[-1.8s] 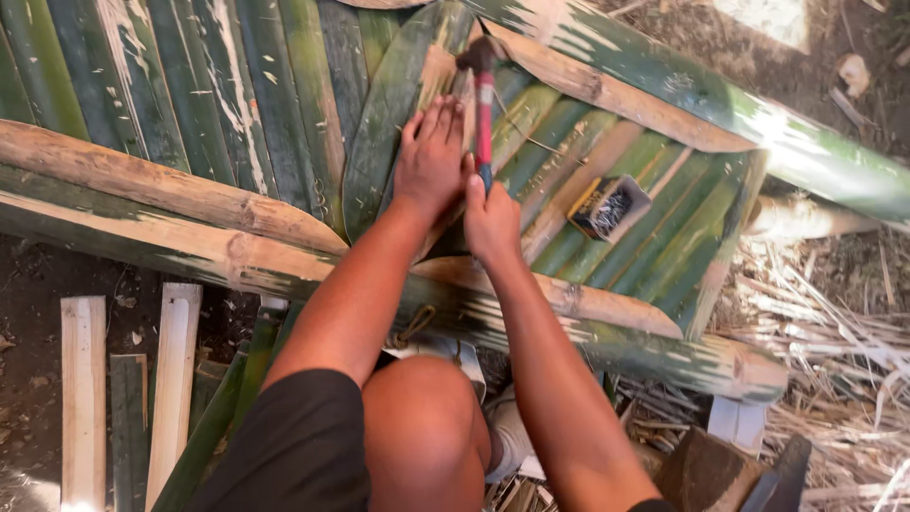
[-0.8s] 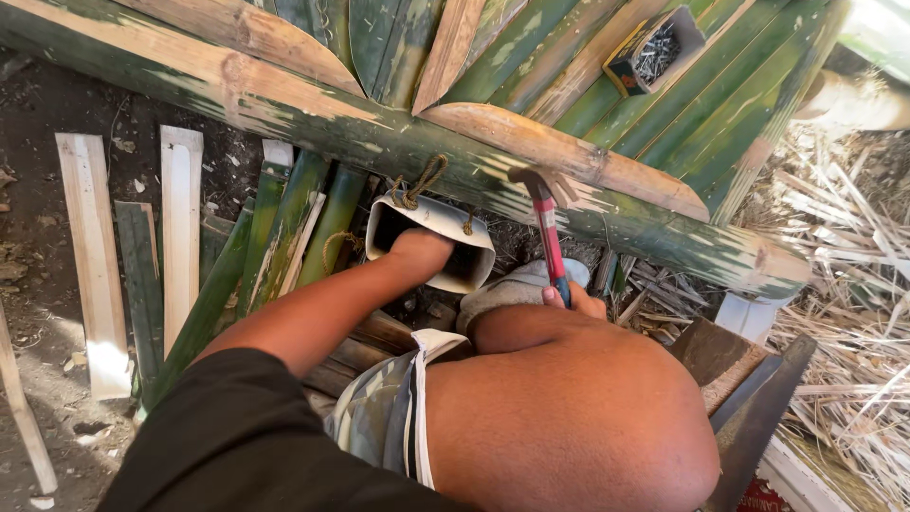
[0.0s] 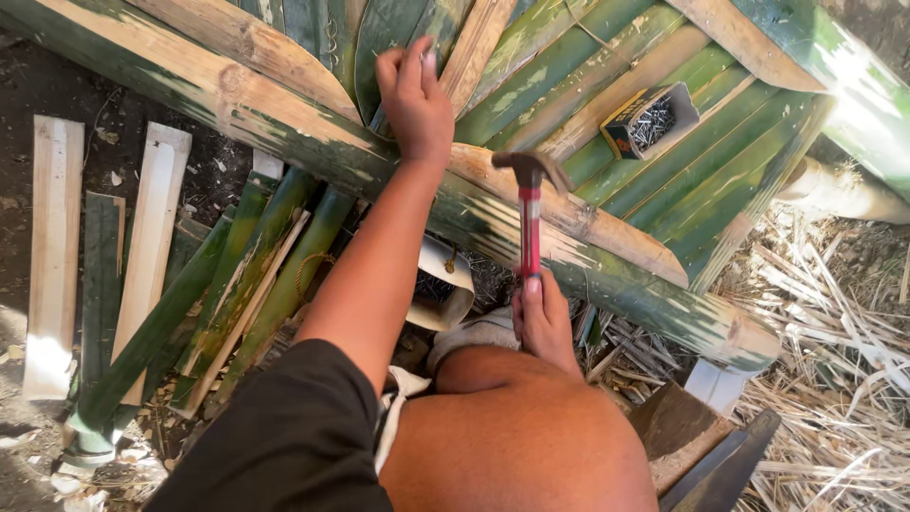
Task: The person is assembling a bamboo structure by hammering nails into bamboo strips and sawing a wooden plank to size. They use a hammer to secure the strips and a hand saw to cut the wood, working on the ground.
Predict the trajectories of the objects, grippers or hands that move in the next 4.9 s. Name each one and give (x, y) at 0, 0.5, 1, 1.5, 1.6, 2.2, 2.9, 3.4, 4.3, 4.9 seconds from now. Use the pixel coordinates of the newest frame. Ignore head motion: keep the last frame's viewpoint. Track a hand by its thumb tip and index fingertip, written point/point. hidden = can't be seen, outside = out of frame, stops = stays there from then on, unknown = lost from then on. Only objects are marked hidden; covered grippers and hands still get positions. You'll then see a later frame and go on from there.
claw hammer with red handle: (529, 228) (510, 148) (508, 146) (518, 136) (539, 153) (525, 192) (484, 196) (485, 190) (477, 114) (509, 126)
small steel nail: (424, 54) (447, 62) (460, 66) (458, 67) (462, 64) (458, 51) stops
left hand: (432, 66)/(431, 43) (448, 62)/(445, 49) (453, 74)/(457, 54) (454, 74)/(460, 55) (453, 75)/(460, 56) (432, 138)/(414, 102) (417, 132)/(404, 104) (414, 126)/(406, 105) (407, 119)/(399, 94) (408, 121)/(397, 95)
right hand: (532, 281)/(517, 275) (494, 195)/(485, 200) (491, 185)/(472, 197) (504, 181)/(480, 196) (510, 176)/(483, 191) (513, 233)/(492, 250) (477, 223)/(466, 245) (475, 218)/(463, 240) (467, 168)/(451, 196) (489, 172)/(462, 185)

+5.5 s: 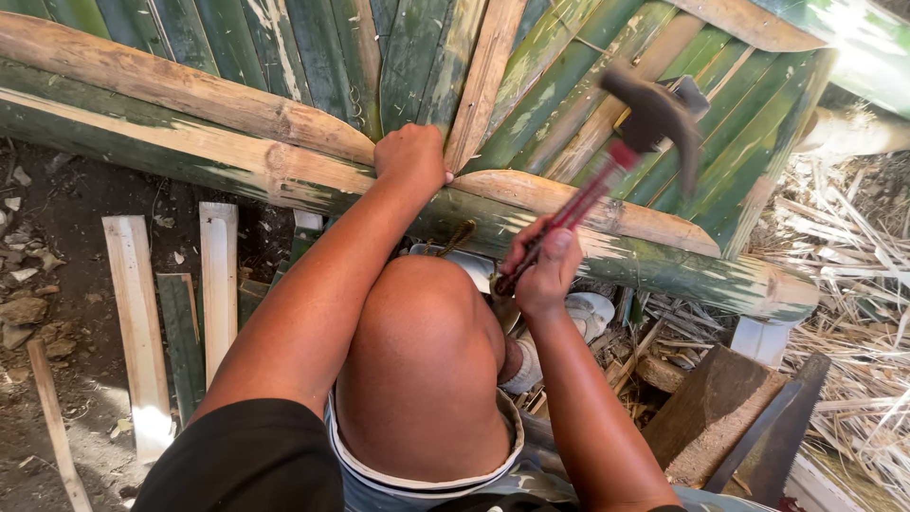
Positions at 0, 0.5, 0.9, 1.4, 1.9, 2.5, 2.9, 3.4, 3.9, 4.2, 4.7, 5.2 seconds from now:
claw hammer with red handle: (593, 189) (501, 170) (518, 167) (565, 275) (574, 270) (607, 179) (584, 147) (561, 103) (608, 129) (621, 134) (556, 104) (661, 148)
small steel nail: hidden hidden hidden hidden hidden (519, 121) (529, 46) (530, 33) (533, 38) (532, 40) (525, 35) (525, 35)
left hand: (448, 181)/(430, 158) (447, 182)/(430, 159) (449, 180)/(427, 157) (483, 301)/(478, 301) (467, 289)/(466, 287) (506, 129)/(517, 115) (514, 49)/(528, 30) (513, 49)/(526, 30) (515, 49)/(528, 32) (509, 48)/(521, 27) (500, 38)/(504, 15) (496, 35)/(497, 12)
right hand: (549, 217)/(520, 229) (508, 207)/(496, 239) (510, 207)/(501, 233) (566, 310)/(565, 325) (579, 297)/(575, 306) (605, 249)/(598, 228) (573, 210)/(553, 213) (546, 177)/(520, 191) (571, 180)/(538, 184) (579, 185)/(543, 187) (538, 183)/(513, 200) (597, 190)/(563, 184)

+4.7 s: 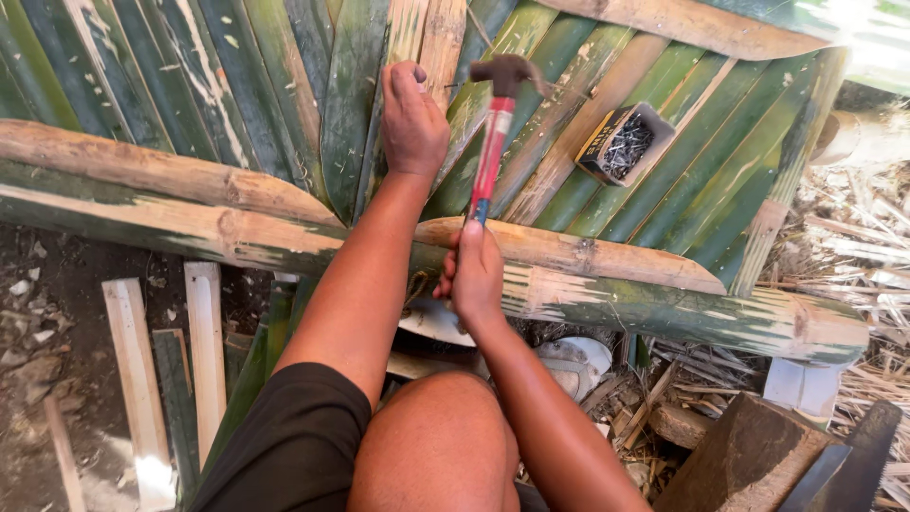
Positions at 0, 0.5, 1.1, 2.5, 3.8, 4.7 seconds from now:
claw hammer with red handle: (491, 154) (595, 200) (527, 170) (515, 193) (471, 172) (662, 360)
left hand: (423, 92)/(418, 70) (418, 90)/(412, 68) (421, 87)/(418, 69) (422, 108)/(422, 85) (413, 203)/(432, 118) (550, 330)/(553, 290)
right hand: (476, 240)/(457, 257) (522, 254)/(492, 245) (496, 239)/(470, 245) (478, 263)/(454, 268) (436, 224)/(415, 240) (625, 415)/(637, 424)

